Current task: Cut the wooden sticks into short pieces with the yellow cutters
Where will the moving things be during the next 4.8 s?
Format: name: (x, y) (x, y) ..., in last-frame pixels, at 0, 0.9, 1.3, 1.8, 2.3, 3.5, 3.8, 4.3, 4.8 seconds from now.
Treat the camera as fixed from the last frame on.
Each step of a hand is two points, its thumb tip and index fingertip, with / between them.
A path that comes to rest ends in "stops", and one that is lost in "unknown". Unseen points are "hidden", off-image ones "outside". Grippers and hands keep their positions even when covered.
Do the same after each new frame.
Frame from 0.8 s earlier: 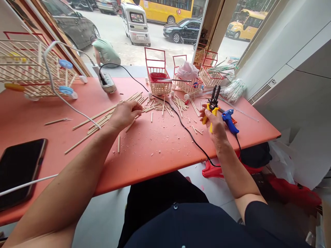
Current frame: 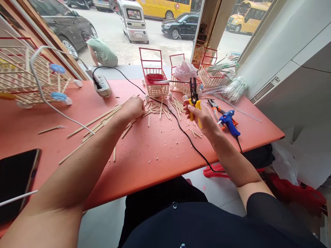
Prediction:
yellow-handled cutters: (194, 101) (194, 104) (187, 106) (161, 110) (160, 110) (151, 126) (158, 116) (158, 115) (168, 126)
small bunch of short wooden sticks: hidden (150, 108) (151, 118) (154, 125) (152, 128) (151, 133) (154, 131) (154, 133) (148, 122)
left hand: (143, 114)/(143, 113) (145, 115)/(148, 115) (155, 122)/(150, 120) (161, 130)/(155, 129) (159, 130)/(155, 129) (158, 133)/(152, 131) (157, 130)/(156, 126) (162, 134)/(159, 133) (156, 125)/(154, 127)
right hand: (185, 105)/(184, 103) (183, 108)/(182, 105) (175, 112)/(177, 108) (152, 124)/(156, 116) (149, 124)/(154, 116) (151, 130)/(152, 128) (152, 127)/(153, 122) (152, 127)/(152, 120) (159, 134)/(167, 134)

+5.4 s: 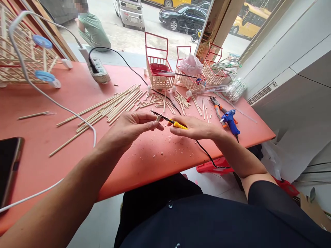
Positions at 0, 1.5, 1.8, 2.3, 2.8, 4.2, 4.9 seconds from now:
left hand: (168, 124)/(163, 122) (168, 125)/(163, 124) (168, 124)/(163, 123) (166, 122)/(162, 123) (164, 122)/(160, 123) (165, 117)/(160, 119) (164, 114)/(162, 116)
right hand: (167, 133)/(171, 130) (166, 131)/(174, 131) (166, 130)/(175, 130) (166, 130)/(175, 128) (164, 127)/(175, 128) (163, 125)/(167, 126) (162, 124)/(172, 126)

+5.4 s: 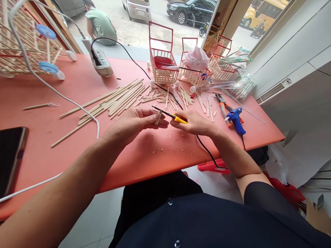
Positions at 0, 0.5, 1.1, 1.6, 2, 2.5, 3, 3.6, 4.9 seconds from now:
small bunch of short wooden sticks: (159, 117) (158, 117) (158, 117) (158, 112) (161, 112) (162, 113) (162, 112) (161, 113) (159, 109)
right hand: (168, 123)/(177, 125) (167, 123)/(178, 125) (167, 123)/(177, 125) (163, 124)/(174, 126) (166, 124)/(172, 125) (167, 124)/(172, 123) (167, 124)/(176, 123) (166, 123)/(178, 125) (166, 126)/(169, 124)

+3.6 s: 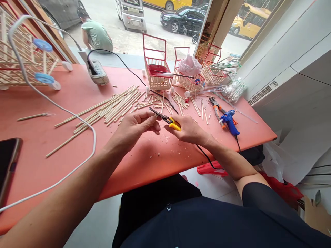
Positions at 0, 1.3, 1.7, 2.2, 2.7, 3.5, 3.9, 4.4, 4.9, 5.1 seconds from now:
yellow-handled cutters: (170, 121) (171, 121) (172, 122) (171, 122) (175, 109) (175, 116) (176, 114) (180, 110) stops
small bunch of short wooden sticks: (156, 118) (153, 114) (154, 115) (154, 117) (153, 115) (148, 121) (148, 121) (121, 110) (125, 119) (126, 121)
left hand: (166, 117)/(161, 122) (161, 114)/(160, 120) (163, 116)/(161, 122) (164, 117)/(160, 123) (161, 114)/(159, 118) (148, 120)/(150, 119) (147, 119)/(148, 119) (121, 111)/(120, 112) (125, 122)/(123, 125) (127, 124)/(123, 126)
right hand: (162, 127)/(174, 128) (162, 130)/(165, 128) (164, 131)/(168, 128) (163, 131)/(173, 129) (168, 115)/(170, 123) (166, 123)/(175, 125) (168, 119)/(175, 124) (173, 113)/(174, 119) (170, 113)/(177, 118) (170, 112)/(177, 117)

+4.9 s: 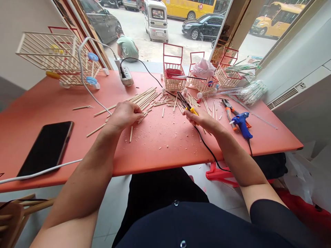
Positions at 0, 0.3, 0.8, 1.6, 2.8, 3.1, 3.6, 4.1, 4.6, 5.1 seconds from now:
yellow-handled cutters: (189, 107) (190, 107) (187, 108) (182, 111) (184, 111) (182, 112) (187, 109) (188, 110) (185, 117) (183, 121)
small bunch of short wooden sticks: (143, 115) (143, 117) (161, 113) (174, 125) (173, 127) (174, 126) (167, 120) stops
left hand: (142, 117)/(141, 119) (143, 120)/(140, 120) (165, 117)/(157, 118) (182, 128)/(173, 131) (181, 125)/(174, 129) (183, 125)/(175, 127) (167, 120)/(168, 121) (164, 119)/(165, 121) (167, 118)/(166, 120) (167, 120)/(166, 122)

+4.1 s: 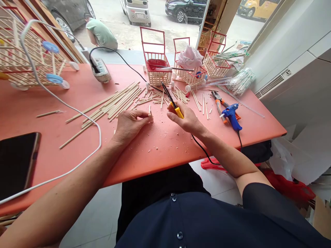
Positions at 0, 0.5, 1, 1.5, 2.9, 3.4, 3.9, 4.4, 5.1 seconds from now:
yellow-handled cutters: (175, 107) (174, 114) (172, 118) (172, 120) stops
small bunch of short wooden sticks: (151, 118) (150, 116) (151, 118) (151, 120) (149, 125) stops
left hand: (152, 118)/(153, 119) (153, 117)/(152, 120) (154, 119)/(153, 121) (154, 121)/(152, 124) (155, 126)/(152, 127) (154, 124)/(151, 127) (153, 125)/(150, 128) (154, 126)/(150, 128) (155, 125)/(152, 124)
right hand: (161, 115)/(168, 110) (169, 122)/(177, 119) (170, 126)/(180, 124) (169, 127)/(179, 126) (167, 133)/(180, 131) (168, 131)/(181, 130) (168, 132)/(181, 130) (165, 133)/(181, 130) (165, 131)/(178, 131)

